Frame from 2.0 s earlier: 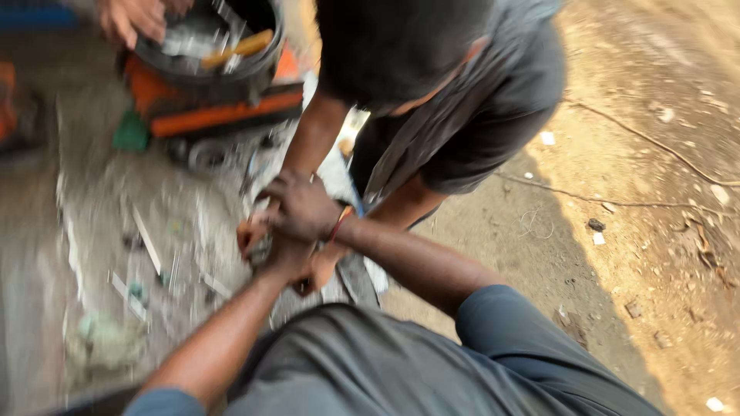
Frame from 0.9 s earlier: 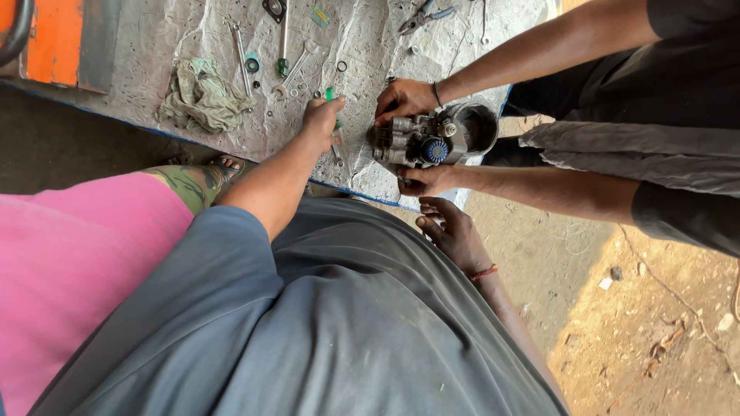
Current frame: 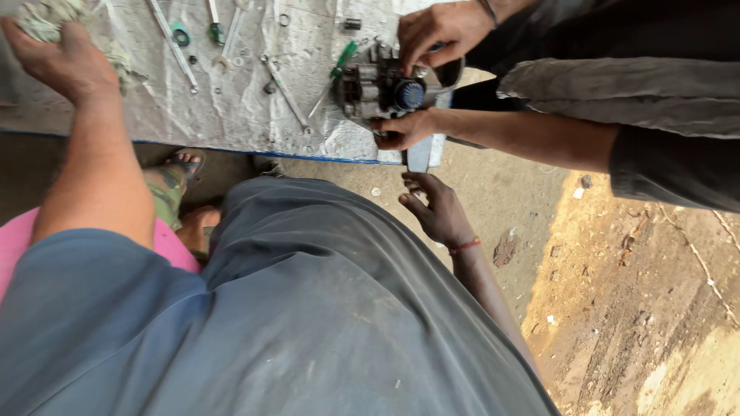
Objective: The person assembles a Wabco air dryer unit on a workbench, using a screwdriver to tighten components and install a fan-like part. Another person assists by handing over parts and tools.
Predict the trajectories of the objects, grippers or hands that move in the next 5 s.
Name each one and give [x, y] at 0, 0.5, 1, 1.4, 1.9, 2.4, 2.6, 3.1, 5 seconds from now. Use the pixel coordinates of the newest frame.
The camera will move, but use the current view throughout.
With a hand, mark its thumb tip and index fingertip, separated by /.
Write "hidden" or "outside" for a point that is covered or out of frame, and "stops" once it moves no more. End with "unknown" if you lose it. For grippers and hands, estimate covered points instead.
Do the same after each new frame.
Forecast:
green-handled screwdriver: [333, 76] [333, 76] [332, 3] [403, 2] [467, 46] [458, 49] [458, 50] [476, 45] [487, 61]
dirty pale green rag: [67, 29] [142, 39] [164, 69] stops
left hand: [69, 23]/outside [163, 44]/[104, 16] [310, 46]/[303, 43] [361, 43]/[368, 49] [428, 72]/[423, 68] [420, 68]/[417, 66] [419, 68]/[416, 67] [416, 71]/[413, 67] [475, 52]/[479, 33]
right hand: [401, 199]/[404, 179] [381, 188]/[384, 169] [394, 172]/[400, 160] [437, 77]/[465, 27] [467, 18]/[474, 18] [456, 23]/[458, 24] [454, 25]/[456, 25] [449, 41]/[459, 37] [462, 36]/[461, 26]

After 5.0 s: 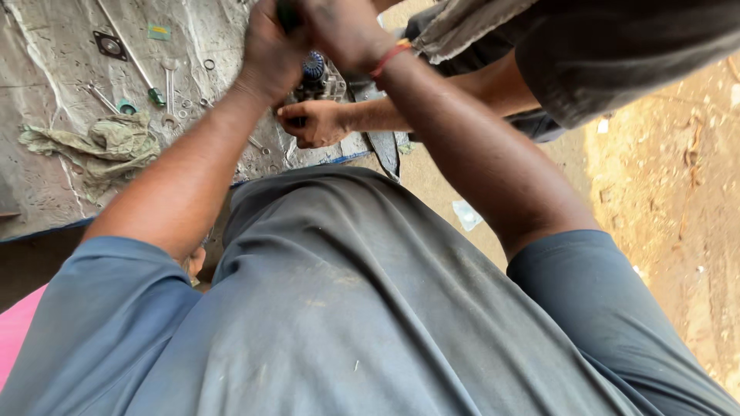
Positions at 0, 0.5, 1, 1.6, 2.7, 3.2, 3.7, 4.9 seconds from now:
green-handled screwdriver: [287, 16] hidden hidden [357, 11] hidden [338, 7] hidden [353, 14]
left hand: [312, 20]/[312, 3] outside outside outside outside [378, 4]/outside outside/[352, 3] [401, 27]/[385, 17]
right hand: [328, 17]/[323, 9] [339, 15]/[339, 9] [338, 24]/[339, 17] [336, 24]/[338, 17] [335, 31]/[333, 26] [330, 42]/[338, 32] [336, 38]/[335, 35] [343, 55]/[341, 41]

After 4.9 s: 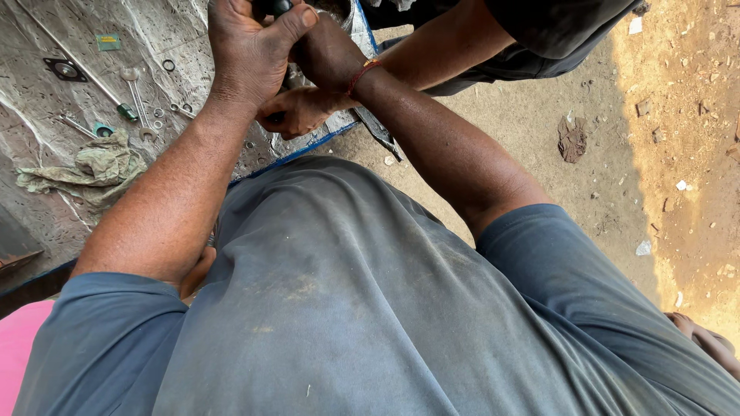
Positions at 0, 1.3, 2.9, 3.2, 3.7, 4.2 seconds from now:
green-handled screwdriver: [273, 7] hidden hidden [306, 20] hidden hidden
left hand: [312, 13]/[294, 6] outside [241, 33]/[259, 31] [256, 6]/[261, 18] outside/[252, 8] unknown
right hand: [288, 48]/[282, 34] [254, 35]/[254, 21] [277, 57]/[277, 41] [279, 31]/[276, 18] [256, 60]/[254, 40] [322, 166]/[319, 155]

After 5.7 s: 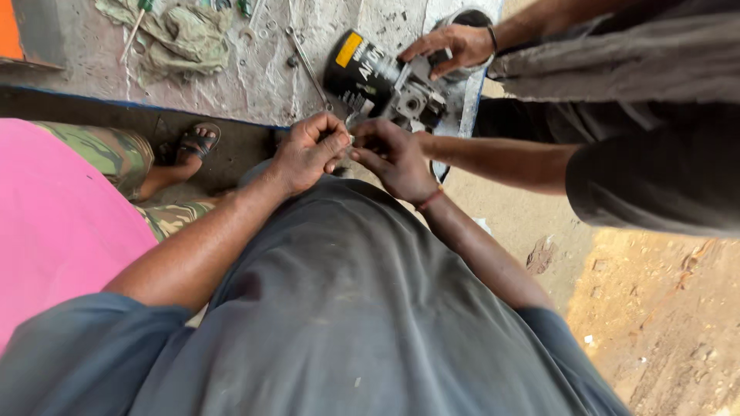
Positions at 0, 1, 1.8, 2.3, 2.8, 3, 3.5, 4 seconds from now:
dirty pale green rag: [179, 37] [179, 37] [179, 37] [179, 37] [163, 60] [154, 38] [90, 20] [90, 20]
small black coil spring: hidden [357, 212] [363, 206] [383, 209] [405, 210] [398, 208] [390, 199] [399, 218]
left hand: [341, 131]/[338, 136] [359, 227]/[364, 199] [372, 222]/[367, 195] [316, 194]/[307, 180] [200, 89]/[171, 35] [166, 49]/[158, 37] unknown
right hand: [357, 155]/[360, 137] [366, 207]/[371, 203] [367, 194]/[372, 197] [384, 194]/[388, 196] [409, 197]/[412, 200] [406, 194]/[408, 197] [398, 186]/[399, 189] [408, 207]/[409, 211]

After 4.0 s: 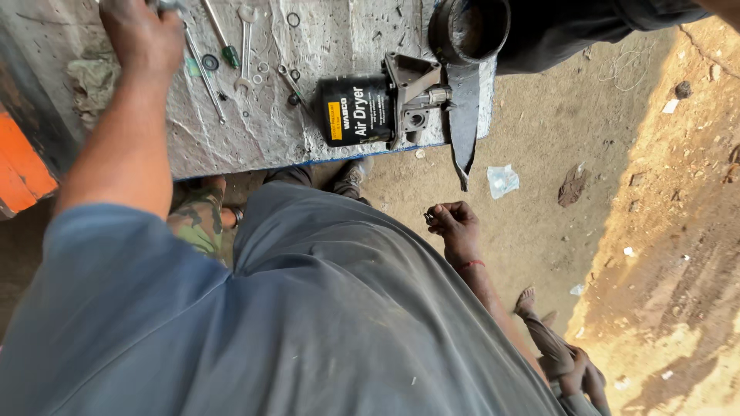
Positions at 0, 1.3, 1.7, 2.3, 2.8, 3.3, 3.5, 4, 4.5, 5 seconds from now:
small black coil spring: [431, 217] [411, 217] [414, 223] [429, 217] [427, 211] [381, 131] hidden hidden hidden hidden
square valve cover with round centre: hidden hidden hidden hidden hidden [281, 127] [305, 165] [319, 183] [333, 178] [344, 161]
left hand: [162, 4]/outside [230, 58]/[231, 47] unknown
right hand: [439, 205]/[441, 208] [420, 205]/[416, 206] [424, 211]/[420, 212] [438, 207]/[434, 207] [437, 201]/[436, 201] [357, 143]/[363, 130] [369, 133]/[355, 91] [396, 165]/[364, 124] [361, 190]/[351, 157] [358, 166]/[351, 145]

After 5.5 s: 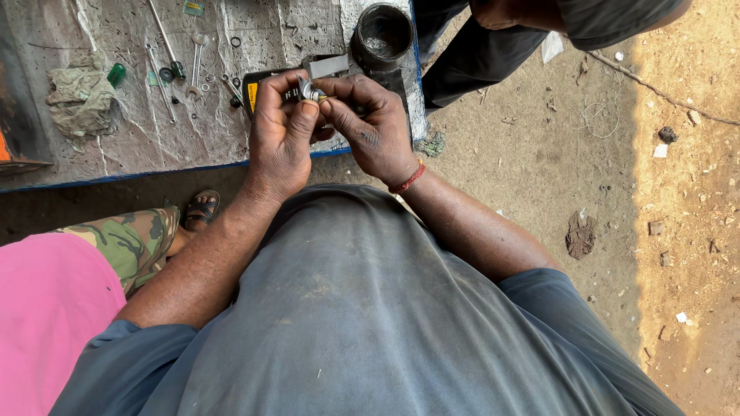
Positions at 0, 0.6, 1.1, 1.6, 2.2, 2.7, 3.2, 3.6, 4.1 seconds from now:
square valve cover with round centre: [308, 91] [322, 108] [327, 111] [318, 116] [326, 131] [339, 100] [346, 87] [345, 83] [338, 78]
Wabco air dryer unit: [298, 79] [298, 79] [298, 79] [298, 79] [298, 79] [298, 79] [323, 65] [316, 59] [303, 53]
left hand: [311, 104]/[304, 78] [301, 103]/[320, 117] [324, 123]/[313, 117] [306, 113]/[315, 117] [320, 124]/[320, 118] [328, 102]/[323, 105] [334, 99]/[328, 83] [335, 94]/[331, 78] [324, 91]/[319, 67]
right hand: [324, 106]/[316, 90] [335, 102]/[328, 90] [346, 104]/[338, 101] [338, 116]/[332, 109] [348, 139]/[339, 128] [348, 100]/[350, 103] [353, 85]/[358, 85] [355, 82]/[362, 81] [370, 93]/[370, 87]

